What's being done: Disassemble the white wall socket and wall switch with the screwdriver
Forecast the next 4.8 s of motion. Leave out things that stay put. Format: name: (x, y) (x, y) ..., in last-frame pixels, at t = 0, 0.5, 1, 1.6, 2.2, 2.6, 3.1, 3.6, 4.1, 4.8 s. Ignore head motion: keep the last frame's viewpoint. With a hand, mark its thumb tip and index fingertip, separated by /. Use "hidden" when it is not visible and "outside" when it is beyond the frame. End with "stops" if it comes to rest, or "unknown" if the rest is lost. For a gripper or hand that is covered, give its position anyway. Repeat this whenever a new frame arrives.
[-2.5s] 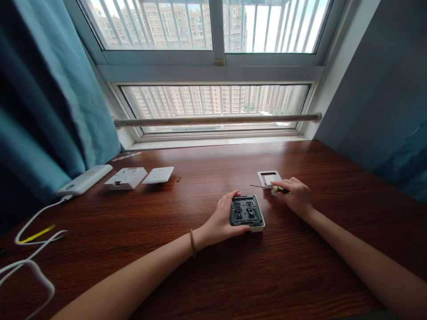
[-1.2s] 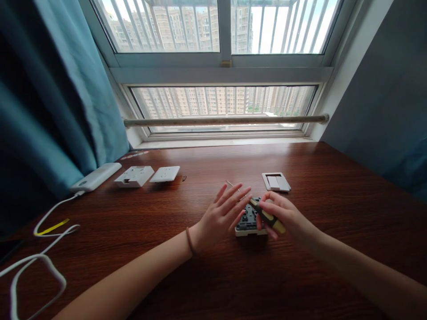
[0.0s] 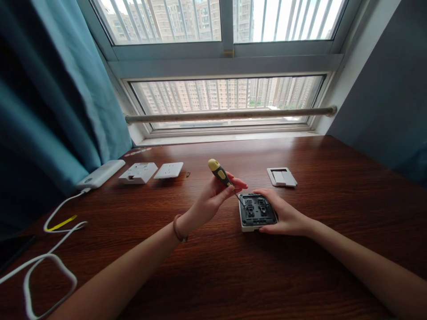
yellow and black screwdriver: (223, 179) (242, 177) (242, 176) (242, 175) (247, 182) (238, 180) (241, 175) (241, 175) (231, 175) (236, 176)
left hand: (234, 187)/(233, 179) (252, 192)/(249, 182) (254, 192)/(253, 186) (248, 184)/(253, 167) (253, 197)/(247, 182) (252, 193)/(246, 178) (245, 184)/(252, 169) (246, 187)/(249, 175) (247, 186)/(240, 170) (245, 192)/(242, 181)

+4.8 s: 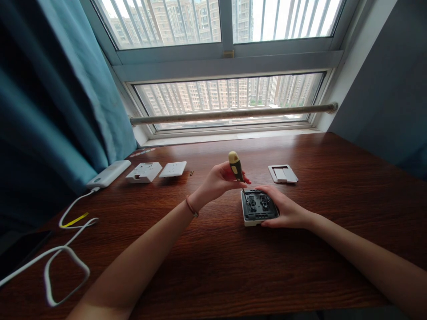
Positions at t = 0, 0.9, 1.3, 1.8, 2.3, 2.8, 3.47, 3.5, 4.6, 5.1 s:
left hand: (247, 187)/(244, 177) (243, 178)/(245, 166) (245, 179)/(244, 162) (247, 180)/(243, 168) (242, 179)/(245, 167) (243, 181)/(246, 164) (246, 182)/(247, 163) (245, 181)/(247, 164) (248, 181)/(247, 173) (245, 181)/(244, 172)

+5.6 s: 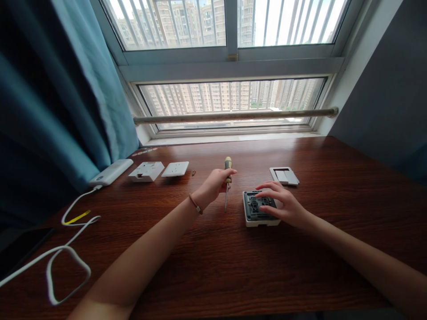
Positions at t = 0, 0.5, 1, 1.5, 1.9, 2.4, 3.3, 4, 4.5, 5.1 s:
yellow and black screwdriver: (228, 176) (236, 188) (237, 183) (239, 181) (199, 165) (198, 168) (273, 191) (300, 175) (301, 179) (285, 172)
small metal screw: hidden hidden (248, 194) (249, 188) hidden hidden (199, 172) stops
left hand: (237, 171)/(233, 176) (248, 188)/(244, 193) (251, 188)/(243, 191) (250, 187)/(247, 189) (205, 172)/(202, 172) (198, 172)/(195, 172) (268, 206)/(268, 187) (259, 222)/(261, 185) stops
right hand: (261, 209)/(255, 198) (249, 203)/(248, 205) (250, 194)/(250, 196) (252, 183)/(252, 183) (270, 186)/(268, 184) (270, 190)/(269, 188) (277, 193)/(273, 186) (304, 170)/(301, 174) (302, 175)/(300, 177) (282, 179)/(277, 160)

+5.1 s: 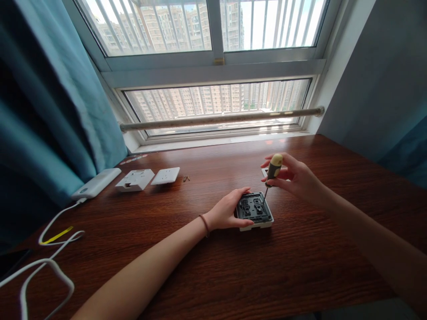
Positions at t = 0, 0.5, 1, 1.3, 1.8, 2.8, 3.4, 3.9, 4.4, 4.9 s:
yellow and black screwdriver: (272, 174) (276, 174) (281, 175) (276, 181) (278, 175) (276, 171) (276, 171) (281, 176) (278, 173) (277, 171)
right hand: (269, 181)/(264, 163) (284, 170)/(269, 156) (275, 177)/(281, 166) (282, 178)/(266, 163) (274, 169)/(273, 155) (278, 173)/(272, 142) (270, 171)/(269, 152) (272, 172)/(278, 164) (277, 175)/(279, 164) (276, 172)/(272, 153)

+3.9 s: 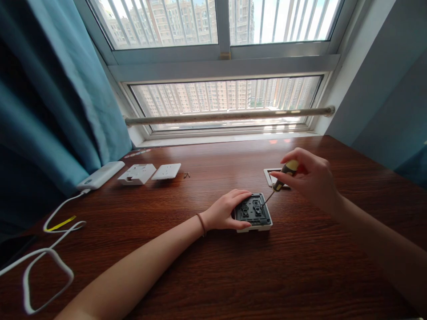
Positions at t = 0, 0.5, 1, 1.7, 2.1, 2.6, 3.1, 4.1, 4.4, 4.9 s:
yellow and black screwdriver: (282, 180) (279, 176) (278, 174) (281, 176) (276, 174) (275, 175) (272, 179) (276, 174) stops
right hand: (273, 175)/(280, 166) (278, 178)/(280, 166) (276, 175)/(273, 153) (266, 174)/(293, 173) (270, 178)/(271, 162) (276, 176)/(273, 157) (281, 177)/(270, 161) (285, 171)/(275, 150) (279, 172)/(275, 158) (284, 167)/(276, 156)

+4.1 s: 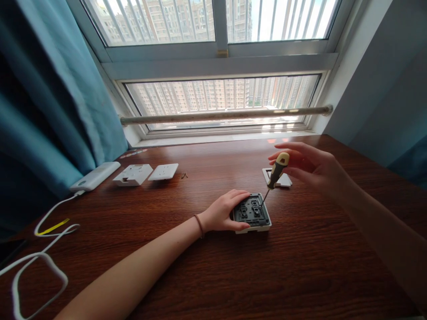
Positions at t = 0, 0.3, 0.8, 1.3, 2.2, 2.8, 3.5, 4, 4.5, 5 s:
right hand: (284, 171)/(275, 150) (278, 172)/(274, 158) (284, 167)/(275, 156) (285, 165)/(275, 154) (285, 164)/(278, 147) (280, 164)/(276, 151) (280, 169)/(279, 150) (282, 166)/(277, 150) (279, 168)/(277, 148) (275, 171)/(282, 149)

